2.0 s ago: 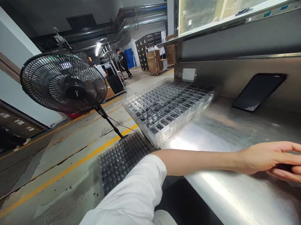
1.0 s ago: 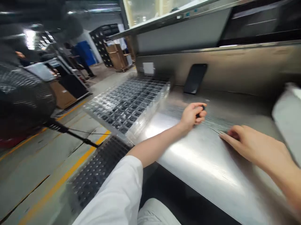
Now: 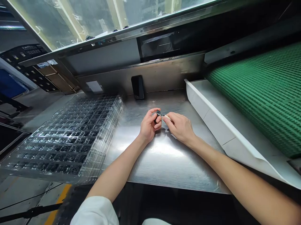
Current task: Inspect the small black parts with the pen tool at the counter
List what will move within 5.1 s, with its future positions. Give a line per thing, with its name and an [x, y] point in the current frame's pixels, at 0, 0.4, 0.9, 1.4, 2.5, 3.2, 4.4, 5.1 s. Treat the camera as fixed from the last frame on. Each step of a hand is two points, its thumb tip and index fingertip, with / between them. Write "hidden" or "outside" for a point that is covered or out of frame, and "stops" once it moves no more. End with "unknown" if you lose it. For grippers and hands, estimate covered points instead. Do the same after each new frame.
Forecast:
small black parts: [158, 114] [157, 113] [157, 112] [158, 113] [157, 121] [157, 120] [160, 115] [158, 115]
pen tool with metal tip: [165, 116] [165, 116] [164, 116] [172, 114] [166, 126] [167, 125] [170, 118] [165, 118]
left hand: [159, 113]/[159, 111] [158, 112]/[158, 110] [158, 112]/[158, 110] [160, 113]/[160, 111] [156, 116]/[155, 115] [155, 115]/[155, 115] [160, 113]/[162, 111] [158, 112]/[162, 111]
right hand: [164, 117]/[168, 123] [164, 118]/[169, 123] [165, 117]/[170, 123] [166, 114]/[169, 120] [161, 125]/[158, 122] [163, 124]/[161, 123] [163, 117]/[164, 117] [164, 117]/[169, 124]

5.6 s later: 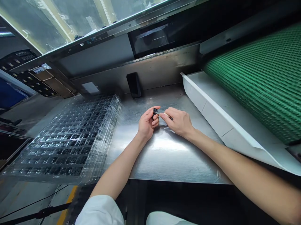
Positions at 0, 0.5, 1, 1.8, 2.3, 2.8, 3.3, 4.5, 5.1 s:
pen tool with metal tip: [163, 114] [165, 109] [170, 113] [162, 121] [163, 121] [159, 121] [161, 118] hidden hidden
left hand: [155, 109]/[159, 108] [155, 109]/[159, 107] [160, 110]/[163, 112] [108, 114]/[108, 118] [77, 129]/[76, 125] [65, 111]/[70, 107] [163, 105]/[164, 104] [171, 113]/[168, 112] [167, 111]/[169, 112]
right hand: [161, 113]/[167, 120] [164, 110]/[166, 116] [161, 113]/[164, 115] [158, 123]/[160, 123] [159, 123]/[161, 124] [158, 123]/[159, 124] [163, 120]/[160, 119] [164, 119]/[164, 118] [165, 118]/[163, 119]

